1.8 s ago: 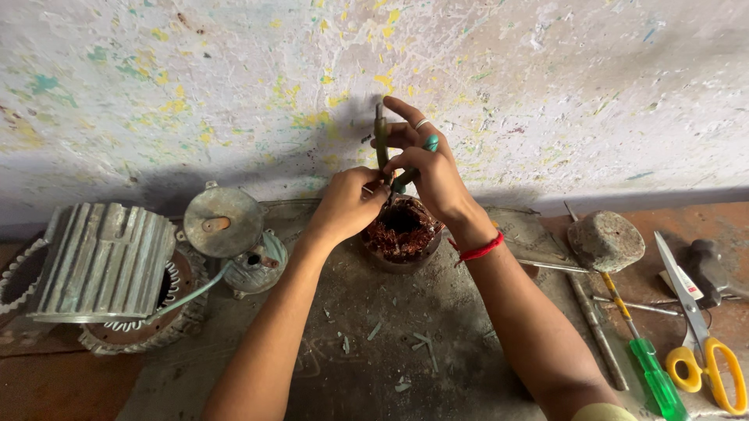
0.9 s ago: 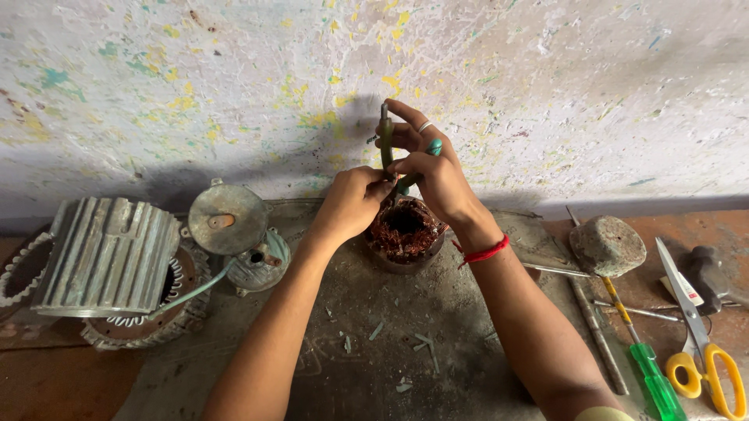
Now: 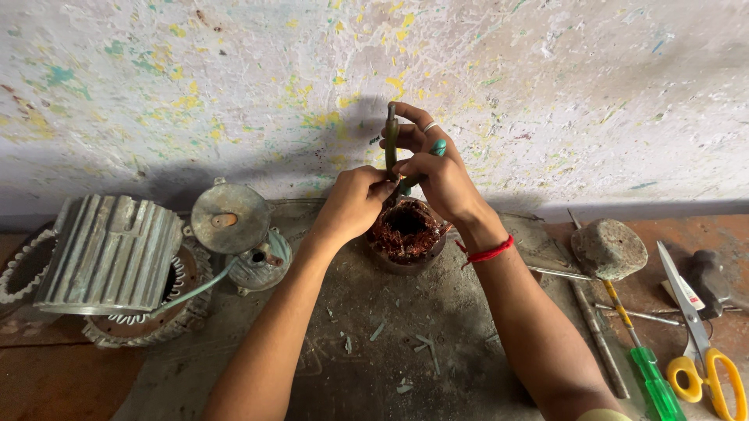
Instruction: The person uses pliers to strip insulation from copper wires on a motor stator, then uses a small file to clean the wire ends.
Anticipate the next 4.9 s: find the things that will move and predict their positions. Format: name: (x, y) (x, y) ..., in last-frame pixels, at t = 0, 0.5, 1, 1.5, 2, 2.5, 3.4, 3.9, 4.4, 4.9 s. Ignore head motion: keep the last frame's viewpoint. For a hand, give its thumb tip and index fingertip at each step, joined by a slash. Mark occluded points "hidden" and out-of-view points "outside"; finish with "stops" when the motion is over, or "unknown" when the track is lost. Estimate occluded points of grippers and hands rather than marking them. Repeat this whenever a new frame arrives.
green-handled pliers: (398, 172) (396, 173) (397, 174) (404, 177) (419, 187) (421, 171) (398, 176) (397, 178) (400, 175) (406, 176)
left hand: (394, 185)/(394, 180) (394, 184)/(393, 184) (394, 185)/(393, 184) (397, 188)/(396, 189) (400, 193)/(403, 183) (391, 188)/(401, 172) (385, 201)/(391, 195) (387, 197)/(389, 193) (386, 195)/(390, 193) (388, 198)/(393, 197)
right hand: (409, 166)/(392, 110) (406, 170)/(389, 113) (408, 170)/(389, 113) (418, 166)/(403, 128) (428, 161)/(426, 144) (439, 148)/(441, 122) (420, 170)/(398, 96) (411, 170)/(394, 101) (414, 168)/(397, 102) (418, 165)/(399, 127)

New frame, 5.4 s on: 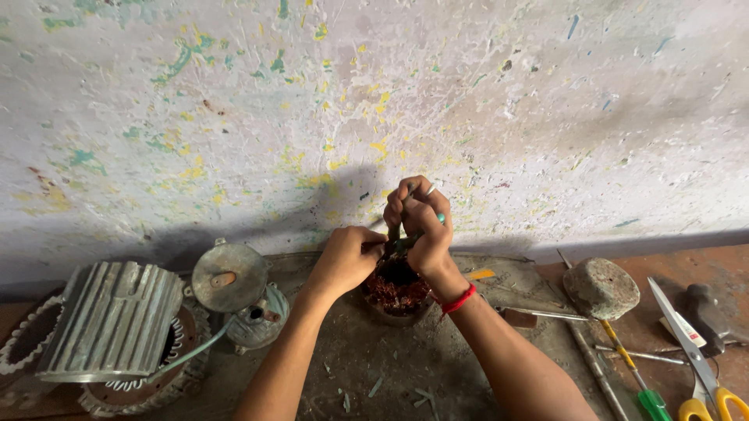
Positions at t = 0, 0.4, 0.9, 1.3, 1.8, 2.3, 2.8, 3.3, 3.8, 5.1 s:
green-handled pliers: (397, 237) (397, 237) (405, 228) (394, 226) (389, 228) (386, 227) (386, 232) (386, 236) (393, 238) (391, 244)
motor stator with copper windings: (398, 289) (398, 289) (398, 289) (398, 289) (398, 289) (398, 289) (398, 289) (398, 289) (399, 292) (388, 320)
left hand: (382, 248)/(387, 239) (384, 248)/(388, 240) (383, 248)/(387, 244) (376, 257)/(376, 250) (381, 250)/(386, 248) (380, 246)/(382, 244) (381, 249)/(384, 244) (380, 250)/(383, 244) (383, 254)/(389, 247) (381, 263)/(376, 265)
right hand: (412, 204)/(403, 196) (406, 205)/(407, 212) (425, 195)/(426, 186) (406, 212)/(389, 175) (408, 218)/(383, 166) (402, 217)/(386, 167) (398, 222)/(383, 167) (396, 228)/(371, 181) (406, 220)/(393, 200) (395, 225)/(377, 170)

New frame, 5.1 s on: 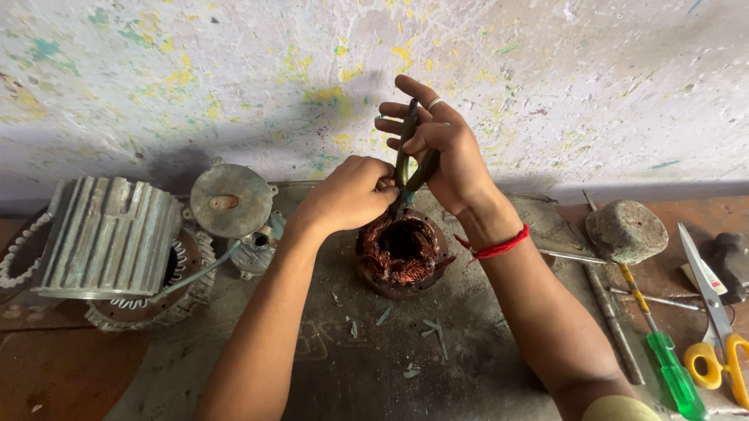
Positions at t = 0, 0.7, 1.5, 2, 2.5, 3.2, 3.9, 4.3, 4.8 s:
green-handled pliers: (410, 170) (412, 164) (412, 177) (405, 184) (381, 227) (419, 164) (382, 189) (417, 166) (416, 161)
left hand: (396, 191)/(390, 193) (400, 180)/(406, 163) (408, 162)/(410, 157) (389, 200)/(387, 196) (356, 211)/(375, 201) (395, 211)/(377, 214) (384, 220)/(385, 195) (390, 213)/(388, 202) (426, 199)/(416, 180)
right hand: (417, 146)/(398, 81) (422, 139)/(399, 83) (416, 144)/(396, 92) (418, 149)/(411, 132) (359, 207)/(358, 207) (438, 122)/(417, 105) (384, 199)/(362, 183) (439, 126)/(408, 99) (433, 135)/(401, 90)

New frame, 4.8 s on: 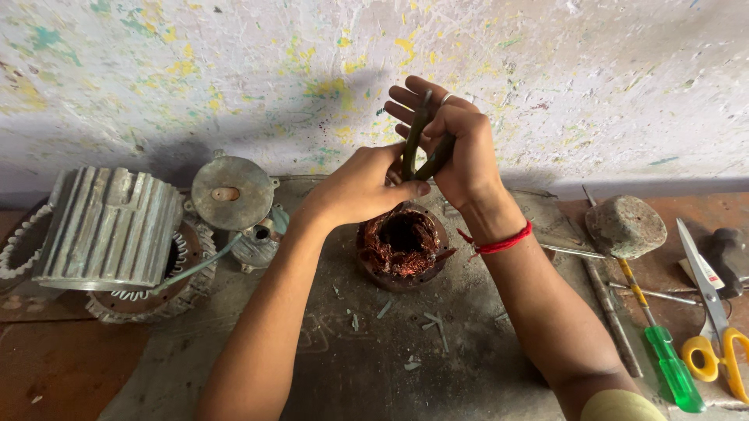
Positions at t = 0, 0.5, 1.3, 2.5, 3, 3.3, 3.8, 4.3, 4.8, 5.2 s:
green-handled pliers: (420, 152) (418, 157) (406, 168) (406, 169) (406, 168) (413, 167) stops
left hand: (429, 191)/(419, 172) (409, 159)/(420, 162) (395, 167)/(397, 173) (418, 220)/(409, 169) (415, 197)/(407, 174) (426, 196)/(417, 176) (418, 190)/(405, 170) (419, 194)/(412, 172) stops
right hand: (438, 126)/(405, 81) (433, 131)/(405, 79) (415, 144)/(392, 93) (409, 143)/(405, 119) (399, 132)/(391, 109) (423, 111)/(411, 126) (395, 133)/(391, 105) (397, 123)/(417, 123) (392, 122)/(432, 143) (398, 114)/(432, 146)

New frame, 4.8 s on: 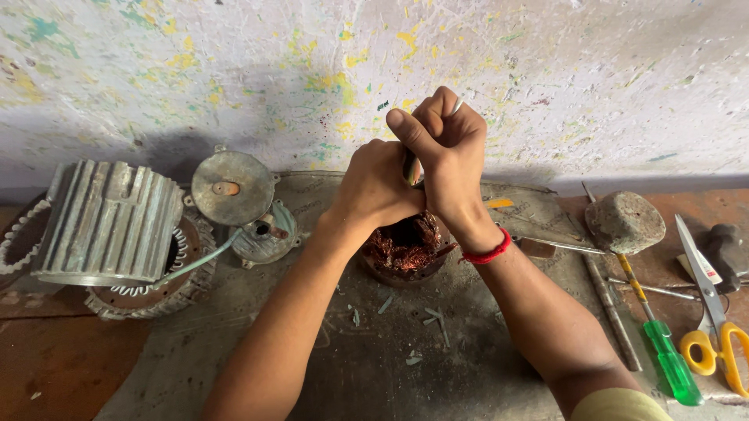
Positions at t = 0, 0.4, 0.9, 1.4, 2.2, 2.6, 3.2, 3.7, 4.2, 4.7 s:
green-handled pliers: (413, 167) (415, 166) (415, 164) (423, 153) (424, 153) (416, 157) (405, 160) (406, 161) (409, 170) (409, 181)
left hand: (426, 189)/(415, 173) (424, 188)/(415, 172) (380, 207)/(377, 183) (386, 216)/(379, 204) (384, 211)/(384, 196) (395, 184)/(400, 186) (394, 176)/(397, 176) (388, 183)/(393, 178) (386, 185)/(394, 187) (378, 174)/(364, 182)
right hand: (394, 116)/(434, 138) (400, 108)/(434, 140) (414, 96)/(430, 89) (441, 127)/(436, 52) (445, 124)/(437, 60) (433, 137)/(422, 58) (419, 138)/(394, 77) (416, 140)/(394, 77) (413, 112)/(410, 120) (375, 160)/(386, 172)

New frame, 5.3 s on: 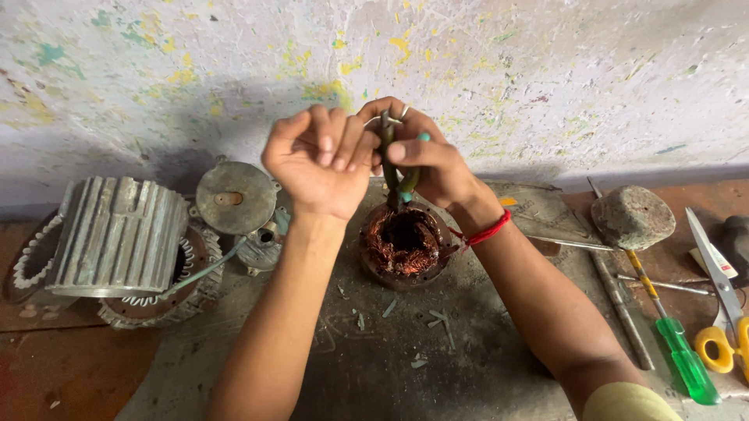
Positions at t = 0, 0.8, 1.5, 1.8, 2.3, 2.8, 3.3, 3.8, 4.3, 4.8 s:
left hand: (301, 107)/(314, 145) (295, 118)/(318, 164) (323, 139)/(329, 180) (331, 157)/(334, 191) (333, 158)/(334, 194) (331, 146)/(335, 186) (351, 166)/(348, 199) (343, 161)/(345, 197) (378, 198)/(366, 207) (383, 214)/(376, 203)
right hand: (393, 153)/(360, 118) (378, 185)/(349, 151) (377, 187)/(349, 152) (383, 198)/(349, 147) (374, 206)/(349, 145) (373, 201)/(362, 140) (384, 211)/(361, 148) (377, 209)/(351, 148) (407, 147)/(382, 110) (400, 155)/(376, 76)

